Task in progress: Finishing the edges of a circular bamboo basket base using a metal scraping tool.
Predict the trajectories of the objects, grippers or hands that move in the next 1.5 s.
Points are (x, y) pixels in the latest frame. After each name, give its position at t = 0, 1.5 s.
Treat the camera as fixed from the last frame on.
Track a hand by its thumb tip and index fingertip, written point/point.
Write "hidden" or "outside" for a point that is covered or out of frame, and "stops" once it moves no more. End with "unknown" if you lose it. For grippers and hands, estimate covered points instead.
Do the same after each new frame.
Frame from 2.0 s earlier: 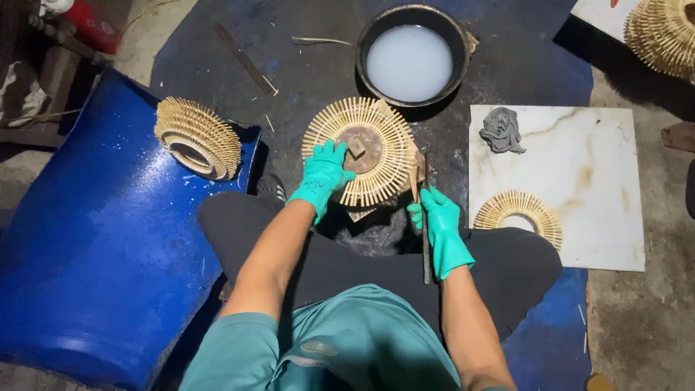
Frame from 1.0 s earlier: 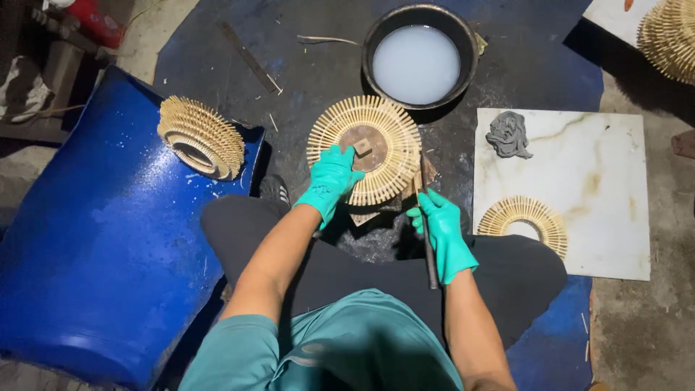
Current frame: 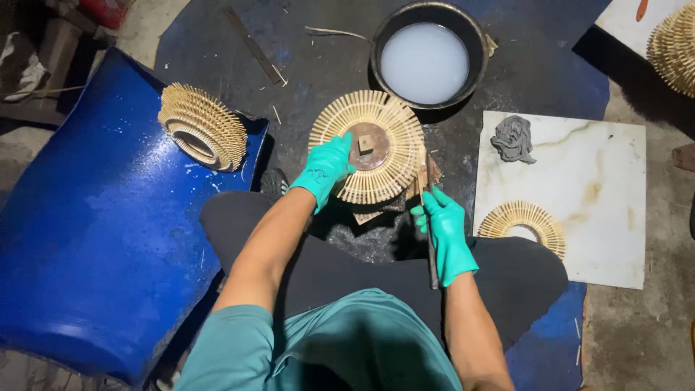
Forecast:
left hand: (352, 171)/(347, 134) (338, 164)/(315, 145)
right hand: (423, 196)/(426, 188) (437, 189)/(433, 184)

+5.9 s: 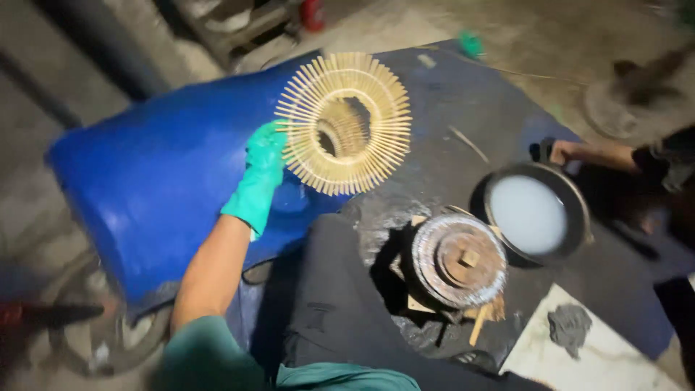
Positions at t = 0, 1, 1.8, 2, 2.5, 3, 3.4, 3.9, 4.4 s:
spoked bamboo ring: (343, 124) (542, 247) (547, 221) (548, 225) (547, 221) (567, 245) (553, 220) (556, 227) (558, 225)
long metal scraping blade: hidden (542, 328) (540, 369) (533, 362) (553, 352) (550, 366) (563, 358) (560, 355) (556, 353)
left hand: (284, 136)/(285, 125) (489, 246)/(497, 229) (482, 225)/(487, 207) (484, 226)/(487, 207) (484, 226)/(485, 206) (501, 238)/(504, 216) (487, 226)/(487, 205) stops

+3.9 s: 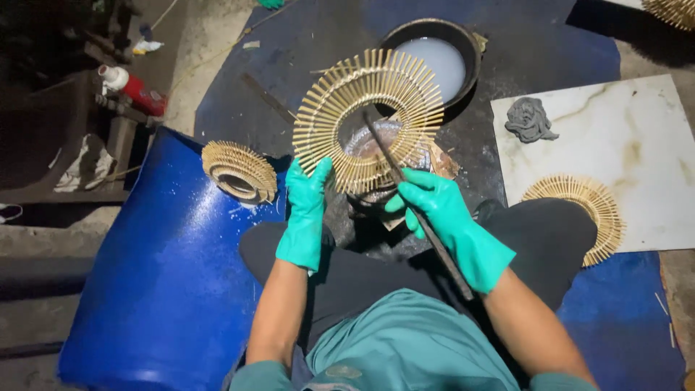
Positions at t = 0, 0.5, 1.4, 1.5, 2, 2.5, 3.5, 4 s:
long metal scraping blade: (417, 205) (417, 206) (414, 208) (419, 219) (426, 224) (423, 211) (423, 221) (422, 224)

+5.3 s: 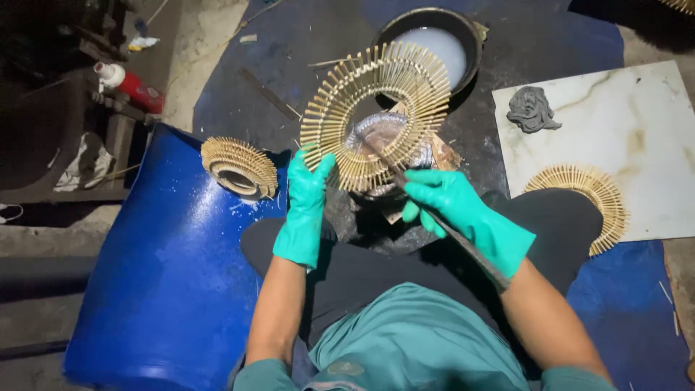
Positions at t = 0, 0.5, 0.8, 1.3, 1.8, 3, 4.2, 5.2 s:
spoked bamboo ring: (375, 116) (370, 116) (373, 116) (375, 120) (375, 121) (365, 118) (367, 129) (379, 175)
long metal scraping blade: (429, 210) (428, 203) (429, 208) (424, 214) (436, 232) (421, 209) (424, 215) (443, 174)
left hand: (333, 160)/(322, 146) (332, 159)/(322, 146) (330, 159)/(320, 146) (338, 165)/(327, 147) (329, 166)/(320, 153) (324, 162)/(313, 148) (329, 170)/(317, 155) (358, 216)/(348, 189)
right hand: (409, 189)/(399, 182) (409, 178)/(399, 169) (408, 188)/(398, 182) (402, 189)/(391, 181) (406, 191)/(400, 183) (400, 186)/(387, 177) (404, 199)/(394, 189) (423, 173)/(427, 176)

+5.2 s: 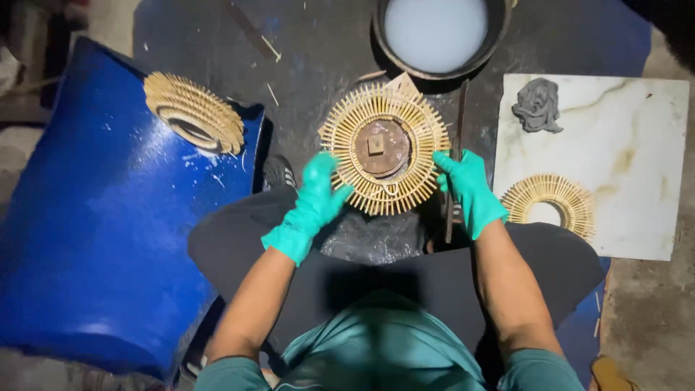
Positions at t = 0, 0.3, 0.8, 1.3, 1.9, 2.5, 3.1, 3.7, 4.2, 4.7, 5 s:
long metal scraping blade: (456, 161) (451, 150) (448, 142) (444, 139) (434, 126) (469, 161) hidden hidden hidden hidden hidden
left hand: (353, 197)/(347, 167) (338, 173)/(328, 153) (338, 176)/(330, 159) (361, 167)/(347, 136) (394, 178)/(394, 147) (353, 151)/(345, 136) (353, 158)/(346, 133) (379, 172)/(360, 135) (355, 162)/(345, 133) (365, 172)/(352, 135) (367, 172)/(350, 136)
right hand: (435, 155)/(436, 156) (429, 148)/(432, 151) (425, 138)/(430, 142) (422, 140)/(427, 143) (418, 150)/(443, 147) (461, 143)/(454, 154) (460, 138)/(469, 145) (390, 129)/(405, 133) (438, 96)/(444, 110) (383, 127)/(401, 127) (396, 128)/(403, 129)

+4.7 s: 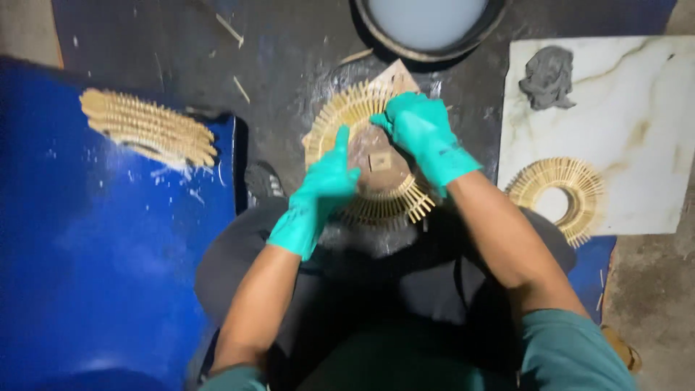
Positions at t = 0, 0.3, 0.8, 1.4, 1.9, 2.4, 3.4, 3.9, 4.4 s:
spoked bamboo ring: (371, 153) (374, 155) (374, 148) (369, 150) (370, 150) (370, 151) (363, 148) (369, 146) (304, 118)
long metal scraping blade: hidden hidden hidden hidden hidden hidden (415, 147) (416, 145) (481, 130)
round metal turntable: (379, 161) (381, 160) (371, 154) (370, 156) (372, 158) (370, 156) (364, 149) (362, 147) (372, 160)
left hand: (356, 174)/(339, 128) (359, 175)/(337, 130) (338, 141)/(331, 116) (354, 149)/(346, 111) (339, 161)/(334, 123) (319, 157)/(327, 131) (370, 179)/(346, 131) (369, 209)/(377, 176) (247, 182)/(243, 154)
right hand: (376, 121)/(397, 119) (392, 122)/(400, 123) (449, 84)/(459, 100) (380, 116)/(401, 125) (373, 120)/(398, 125) (427, 83)/(436, 91) (422, 149)/(426, 147) (413, 153)/(422, 139) (469, 149)/(461, 143)

